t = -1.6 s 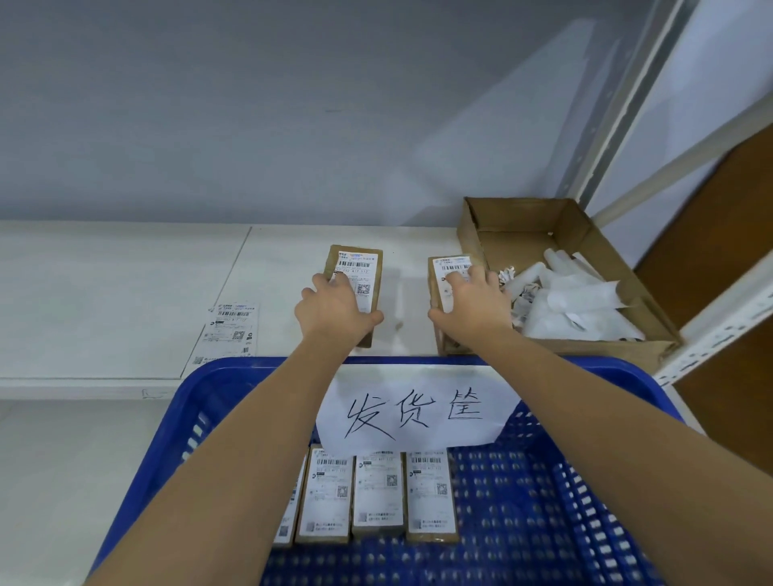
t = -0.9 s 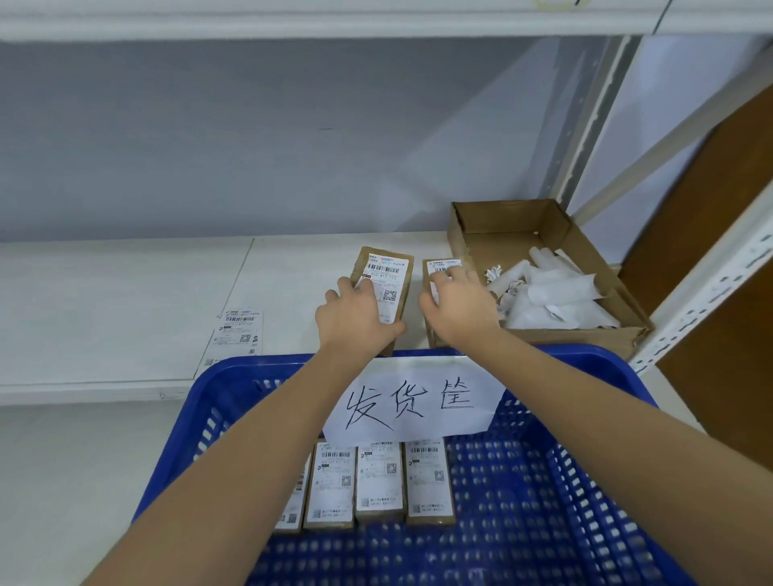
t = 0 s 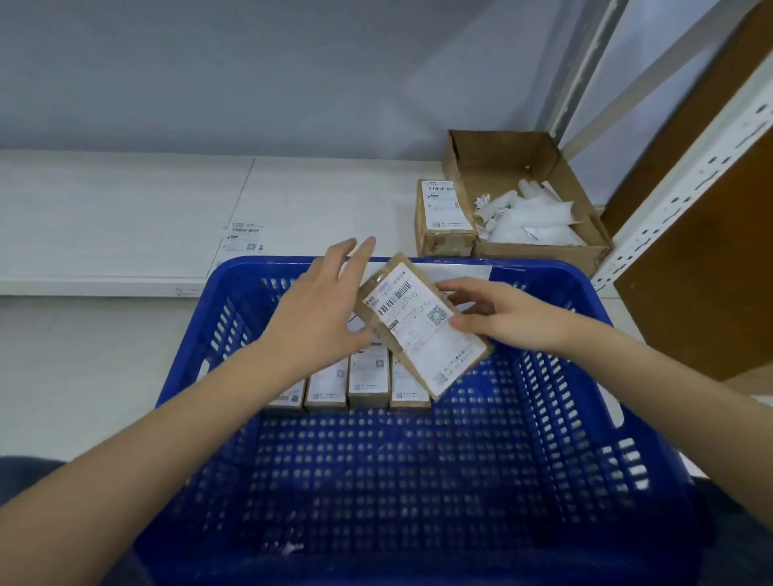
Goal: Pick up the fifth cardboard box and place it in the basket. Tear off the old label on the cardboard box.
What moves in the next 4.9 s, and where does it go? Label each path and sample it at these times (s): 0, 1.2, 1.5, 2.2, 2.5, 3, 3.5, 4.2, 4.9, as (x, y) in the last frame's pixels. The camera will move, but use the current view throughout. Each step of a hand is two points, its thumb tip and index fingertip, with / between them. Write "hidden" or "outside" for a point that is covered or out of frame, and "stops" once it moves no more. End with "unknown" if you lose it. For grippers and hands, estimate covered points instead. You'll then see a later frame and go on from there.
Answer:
small taped cardboard box: (423, 326) (419, 341) (423, 343) (429, 341) (430, 344) (429, 328) (432, 332) (428, 342) (429, 327)
white shipping label: (424, 326) (423, 336) (425, 337) (435, 326) (440, 329) (432, 312) (443, 310) (432, 322) (445, 318)
left hand: (380, 324)/(373, 228) (407, 387)/(389, 309) (409, 394)/(390, 310) (407, 394)/(400, 307) (405, 404)/(401, 314) (420, 374)/(401, 286) (424, 379)/(416, 285) (422, 394)/(422, 301) (435, 378)/(415, 279)
right hand: (446, 318)/(425, 285) (405, 358)/(414, 348) (412, 357)/(420, 353) (407, 359)/(425, 364) (412, 367)/(425, 373) (407, 343)/(431, 343) (420, 336)/(435, 353) (421, 331)/(451, 343) (444, 302)/(447, 326)

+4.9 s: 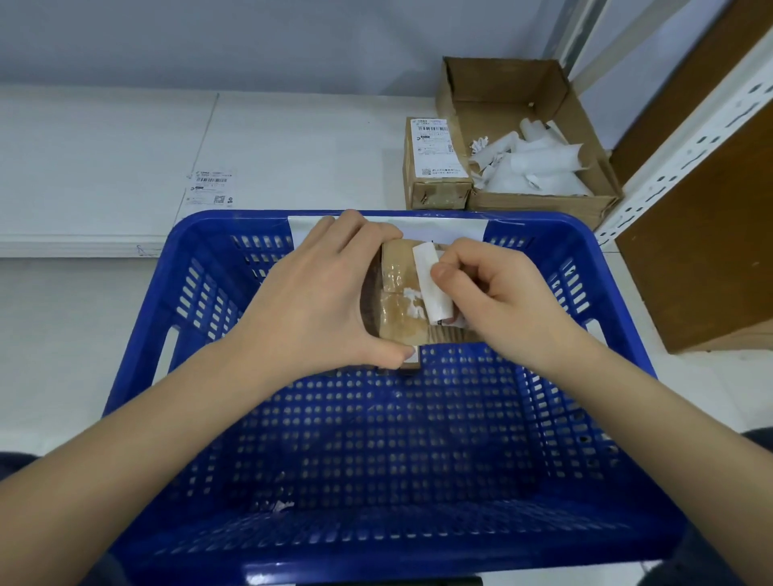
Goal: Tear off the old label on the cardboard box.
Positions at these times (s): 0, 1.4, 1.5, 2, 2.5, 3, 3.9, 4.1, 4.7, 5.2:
small taped cardboard box: (413, 294) (376, 262) (372, 258) (375, 265) (377, 269) (393, 268) (391, 253) (390, 249) (395, 254) (400, 265)
white shipping label: (432, 283) (440, 250) (437, 247) (429, 262) (434, 266) (446, 257) (444, 240) (442, 234) (448, 237) (446, 241)
left hand: (420, 354)/(398, 236) (353, 328)/(332, 227) (344, 328)/(329, 224) (345, 333)/(338, 228) (352, 333)/(337, 240) (385, 326)/(342, 246) (386, 309)/(345, 228) (390, 306)/(343, 225) (392, 312)/(340, 233) (402, 326)/(350, 247)
right hand: (431, 264)/(435, 293) (480, 240)/(464, 219) (476, 239)/(457, 220) (449, 279)/(424, 283) (462, 266)/(442, 261) (468, 256)/(485, 261) (449, 257)/(458, 261) (459, 250)/(465, 251) (476, 236)/(482, 236) (476, 239)/(477, 240)

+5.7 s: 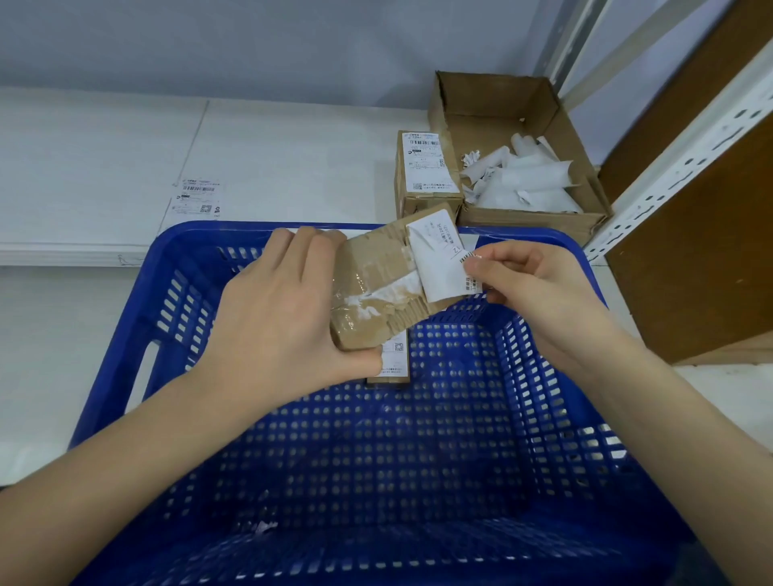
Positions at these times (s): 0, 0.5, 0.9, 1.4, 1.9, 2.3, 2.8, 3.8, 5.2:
small taped cardboard box: (386, 278) (397, 294) (388, 287) (387, 284) (389, 298) (374, 321) (373, 316) (368, 314) (378, 336)
white shipping label: (441, 256) (448, 276) (436, 266) (435, 265) (433, 278) (401, 308) (416, 309) (422, 305) (429, 325)
left hand: (383, 345)/(335, 260) (385, 354)/(346, 270) (376, 346)/(334, 263) (382, 345)/(334, 263) (356, 369)/(330, 257) (381, 362)/(342, 272) (373, 367)/(362, 256) (377, 356)/(378, 284) (365, 391)/(382, 310)
right hand: (462, 259)/(463, 259) (473, 262)/(474, 264) (453, 264)/(447, 267) (447, 267)/(444, 263) (432, 281)/(441, 291) (397, 315)/(404, 324) (430, 307)/(430, 314) (440, 289)/(449, 290) (436, 287)/(449, 310)

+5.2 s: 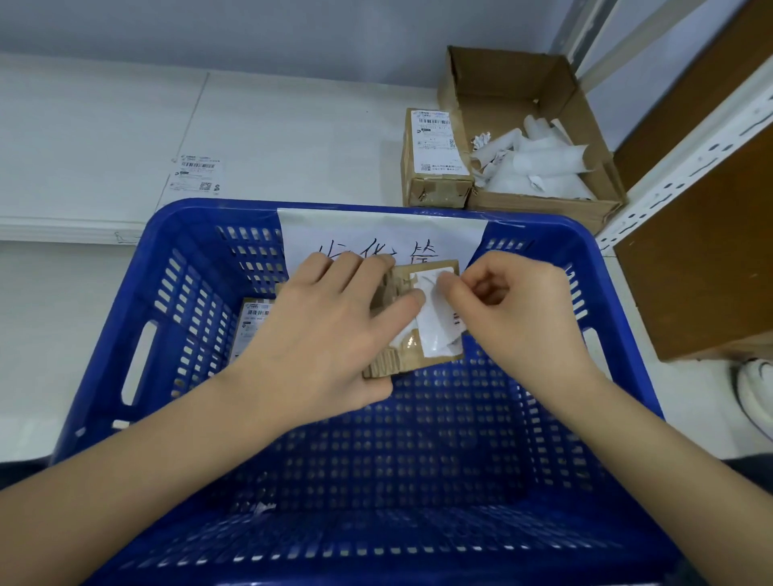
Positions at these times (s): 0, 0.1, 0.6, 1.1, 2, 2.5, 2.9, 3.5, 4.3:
small taped cardboard box: (382, 321) (382, 322) (375, 306) (378, 310) (381, 317) (382, 312) (377, 303) (379, 314) (395, 333)
white shipping label: (436, 312) (438, 312) (424, 294) (430, 301) (432, 305) (429, 298) (426, 289) (430, 310) (428, 297)
left hand: (367, 378)/(386, 295) (367, 378)/(389, 293) (378, 350)/(382, 274) (378, 359)/(390, 277) (382, 359)/(390, 286) (385, 357)/(392, 279) (382, 350)/(386, 272) (376, 367)/(394, 281) (387, 380)/(390, 288)
right hand: (444, 273)/(457, 297) (445, 268)/(455, 292) (434, 283)/(431, 278) (421, 287)/(431, 298) (415, 312)/(426, 305) (418, 322)/(430, 309) (414, 294)/(425, 312) (442, 271)/(423, 281) (426, 298)/(429, 282)

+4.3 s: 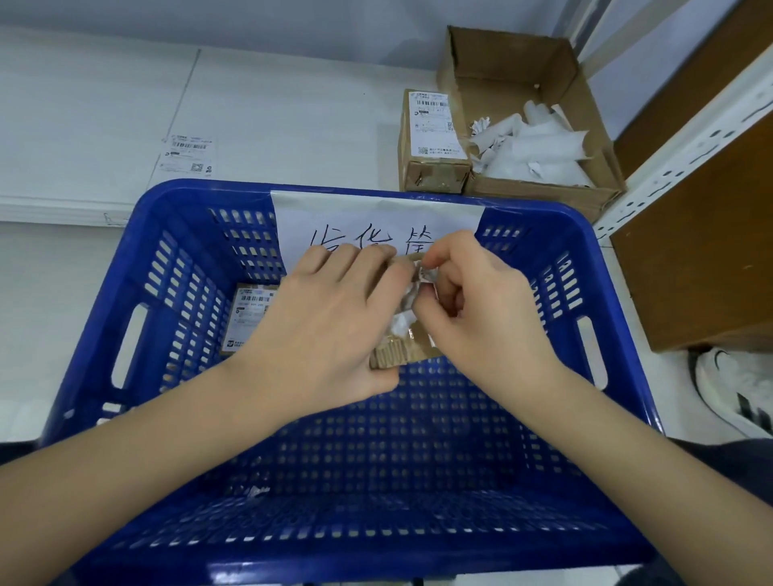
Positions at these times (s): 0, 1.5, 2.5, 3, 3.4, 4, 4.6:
small taped cardboard box: (389, 317) (388, 305) (383, 275) (377, 297) (368, 304) (364, 289) (372, 291)
white shipping label: (423, 280) (436, 303) (461, 270) (436, 291) (423, 299) (410, 277) (425, 274)
left hand: (380, 364)/(384, 271) (386, 347)/(380, 246) (375, 324)/(374, 214) (366, 341)/(371, 239) (345, 354)/(358, 252) (355, 329)/(359, 234) (355, 342)/(363, 232)
right hand: (421, 281)/(424, 265) (415, 284)/(439, 294) (467, 245)/(473, 264) (448, 297)/(455, 287) (411, 284)/(425, 288) (400, 312)/(412, 315) (413, 277)/(449, 309)

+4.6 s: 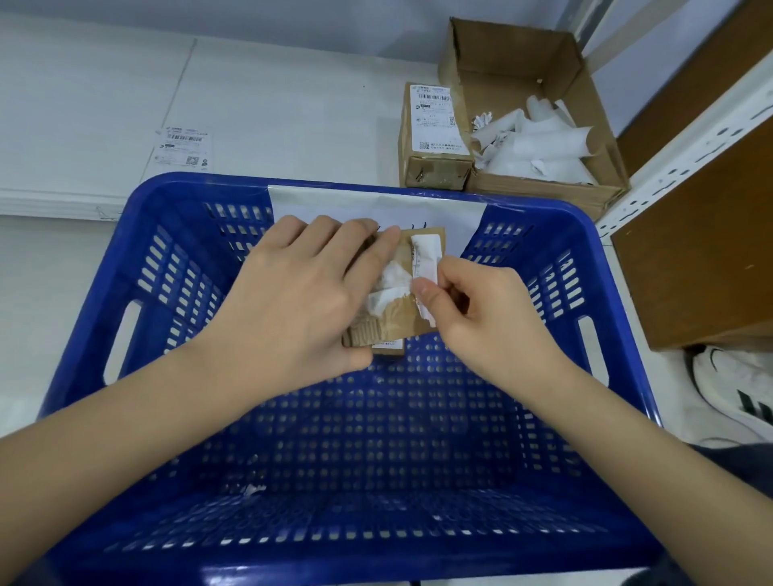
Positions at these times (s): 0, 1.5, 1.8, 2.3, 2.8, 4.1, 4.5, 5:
small taped cardboard box: (372, 290) (379, 282) (376, 280) (380, 271) (384, 275) (369, 289) stops
white shipping label: (426, 273) (443, 272) (453, 270) (465, 263) (472, 266) (433, 278) (421, 278) (428, 277)
left hand: (354, 342)/(363, 230) (350, 328)/(371, 216) (398, 308)/(377, 213) (406, 307)/(381, 208) (379, 330)/(382, 213) (368, 340)/(366, 237) (356, 342)/(361, 232) (355, 342)/(358, 230)
right hand: (414, 276)/(451, 310) (428, 275)/(449, 294) (440, 264)/(451, 284) (457, 258)/(460, 273) (466, 261)/(470, 281) (429, 274)/(412, 257) (413, 271)/(399, 257) (417, 266)/(437, 261)

